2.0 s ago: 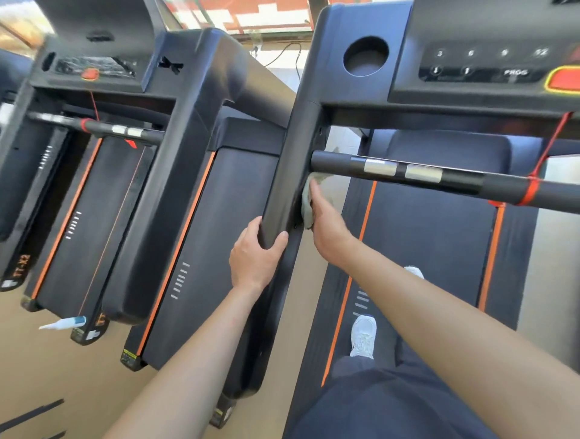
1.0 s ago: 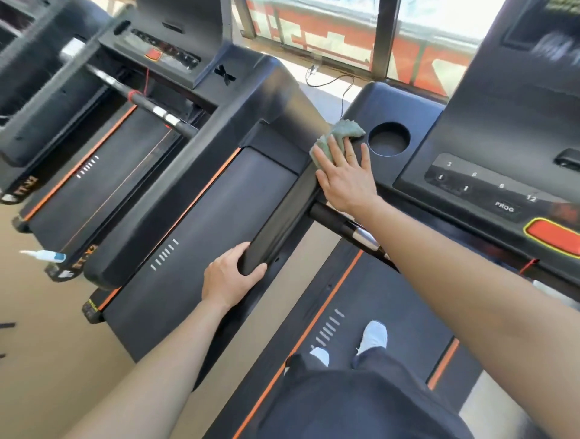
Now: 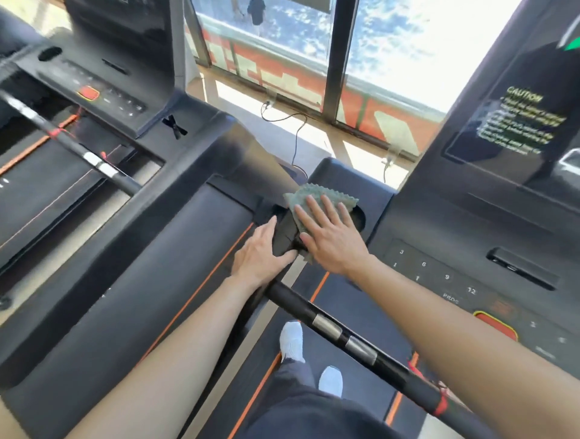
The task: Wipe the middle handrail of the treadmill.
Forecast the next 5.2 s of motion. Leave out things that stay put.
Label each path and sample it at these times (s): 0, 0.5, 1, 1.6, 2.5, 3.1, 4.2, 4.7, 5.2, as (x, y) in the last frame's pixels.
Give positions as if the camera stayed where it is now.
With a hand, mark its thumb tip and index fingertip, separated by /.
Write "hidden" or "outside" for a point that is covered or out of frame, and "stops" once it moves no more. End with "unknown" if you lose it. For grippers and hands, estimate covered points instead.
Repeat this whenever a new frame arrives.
green cleaning cloth: (319, 201) (360, 181) (350, 204) (349, 213) (326, 186) (310, 231) (299, 304) (373, 355) (422, 391)
left hand: (295, 250)/(273, 215) (294, 247)/(274, 221) (293, 246)/(272, 221) (293, 248)/(270, 222) (291, 251)/(270, 223) (297, 238)/(296, 228) (286, 313)/(286, 308) (359, 363)/(356, 357) (396, 405)/(396, 405)
right hand: (303, 231)/(300, 204) (342, 199)/(355, 174) (329, 234)/(340, 212) (321, 242)/(337, 219) (307, 214)/(319, 183) (315, 257)/(318, 236) (314, 318)/(310, 305) (396, 377)/(390, 379) (440, 418)/(435, 419)

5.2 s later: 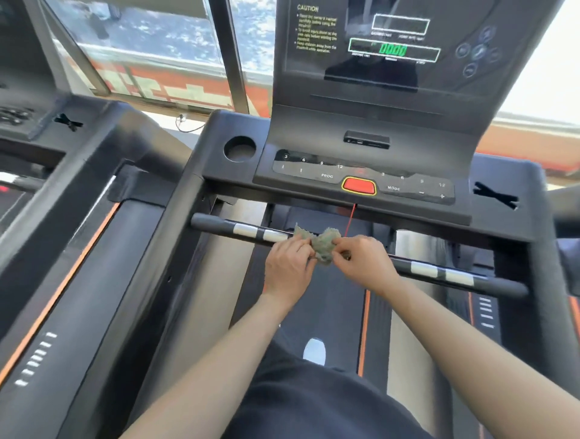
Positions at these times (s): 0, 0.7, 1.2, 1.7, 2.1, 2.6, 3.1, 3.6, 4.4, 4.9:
green cleaning cloth: (323, 244) (253, 234) (232, 226) (208, 226) (223, 232) (271, 242) (321, 252) (353, 257) (373, 267) (368, 262)
left hand: (311, 265)/(309, 263) (237, 257)/(234, 256) (217, 247)/(217, 243) (202, 230)/(200, 228) (201, 221)/(208, 220) (261, 235)/(269, 233) (321, 263)/(325, 262) (360, 252)/(366, 249) (370, 248)/(382, 241) (362, 253)/(353, 252)
right hand: (337, 254)/(337, 259) (267, 222)/(263, 224) (237, 213)/(231, 198) (210, 220)/(198, 209) (218, 228)/(203, 212) (283, 249)/(266, 225) (345, 271)/(335, 264) (353, 281)/(361, 272) (382, 275)/(374, 281) (362, 260)/(357, 257)

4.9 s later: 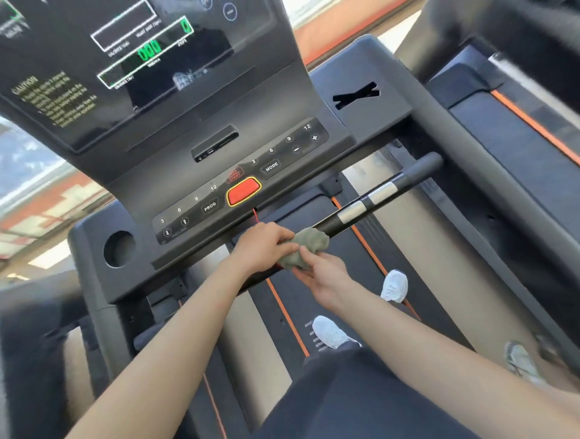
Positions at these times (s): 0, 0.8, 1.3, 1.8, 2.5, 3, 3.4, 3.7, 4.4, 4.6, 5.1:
green cleaning cloth: (306, 245) (402, 189) (424, 171) (420, 174) (357, 214) (433, 169) (470, 145) (475, 159) (410, 96) (384, 74) (349, 70)
left hand: (294, 245)/(289, 248) (396, 186)/(397, 175) (430, 152)/(430, 152) (426, 167)/(414, 168) (351, 214)/(349, 210) (422, 168)/(422, 161) (450, 144)/(453, 121) (467, 153)/(472, 139) (405, 88)/(399, 78) (379, 70)/(374, 53) (335, 79)/(322, 73)
right hand: (300, 249)/(295, 248) (413, 189)/(411, 192) (432, 174)/(428, 168) (418, 180)/(419, 168) (354, 223)/(352, 215) (441, 174)/(444, 172) (471, 159)/(506, 128) (468, 174)/(484, 153) (414, 103)/(422, 77) (387, 89)/(397, 53) (357, 88)/(345, 53)

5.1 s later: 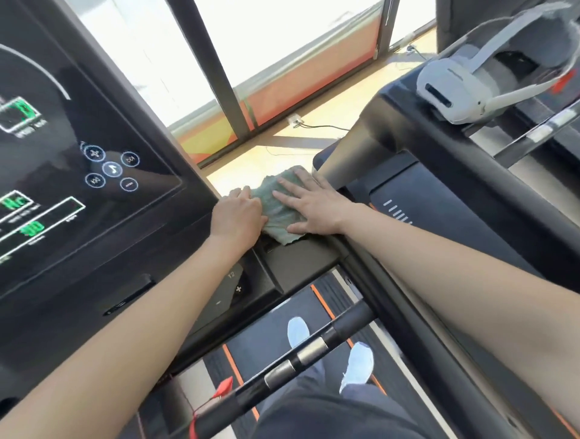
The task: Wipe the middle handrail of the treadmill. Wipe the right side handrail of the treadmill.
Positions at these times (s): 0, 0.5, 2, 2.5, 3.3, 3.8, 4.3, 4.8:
green cleaning cloth: (279, 206) (285, 203) (382, 301) (458, 404) outside outside outside (459, 383)
left hand: (264, 216)/(251, 207) (284, 207)/(271, 176) (367, 310)/(392, 278) (429, 409)/(463, 377) outside outside outside (443, 363)/(452, 355)
right hand: (287, 226)/(274, 188) (286, 205)/(287, 172) (383, 327)/(402, 283) (455, 429)/(484, 381) outside outside outside (480, 393)/(461, 359)

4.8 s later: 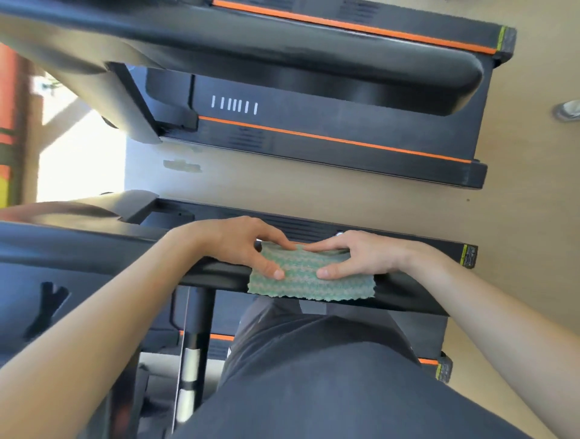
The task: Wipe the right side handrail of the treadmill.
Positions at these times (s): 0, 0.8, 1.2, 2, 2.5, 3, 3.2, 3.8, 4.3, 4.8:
green cleaning cloth: (306, 274) (161, 256) (197, 260) (443, 295) (475, 296) (392, 305) (361, 298) (272, 283) (271, 283) (374, 296)
left hand: (282, 275)/(295, 248) (122, 262)/(142, 231) (171, 265)/(176, 236) (439, 305)/(411, 264) (485, 313)/(473, 303) (380, 325)/(379, 319) (387, 322)/(367, 305) (287, 295)/(263, 280) (297, 292)/(269, 280) (393, 310)/(354, 292)
right hand: (317, 275)/(300, 248) (171, 255)/(166, 233) (205, 264)/(196, 237) (458, 305)/(425, 269) (492, 315)/(476, 279) (436, 311)/(407, 308) (396, 304)/(363, 303) (302, 301)/(270, 295) (300, 305)/(266, 297) (405, 309)/(379, 297)

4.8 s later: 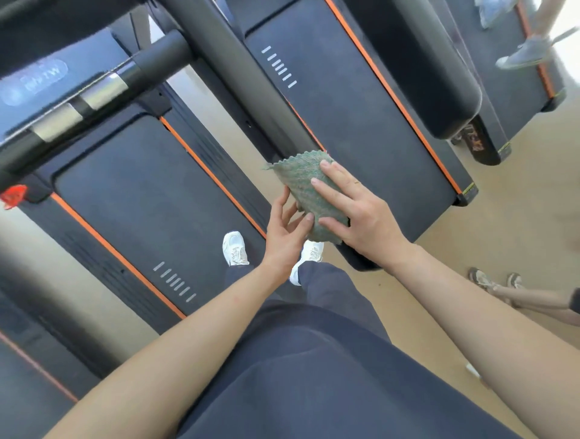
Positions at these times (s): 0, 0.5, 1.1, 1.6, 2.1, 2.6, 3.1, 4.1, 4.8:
green cleaning cloth: (308, 190) (350, 236) (346, 290) (338, 257) (304, 210) (259, 160) (213, 108) (140, 49) outside
left hand: (312, 217)/(290, 188) (348, 265)/(330, 242) (329, 282)/(331, 275) (327, 248)/(338, 247) (288, 207)/(303, 205) (247, 160)/(263, 156) (221, 110)/(230, 106) (147, 54)/(136, 53) outside
right hand: (325, 216)/(317, 179) (365, 264)/(367, 229) (374, 276)/(365, 259) (340, 228)/(348, 185) (339, 225)/(347, 188) (285, 154)/(300, 104) (270, 126)/(279, 85) (165, 73)/(147, 31) (20, 168)/outside

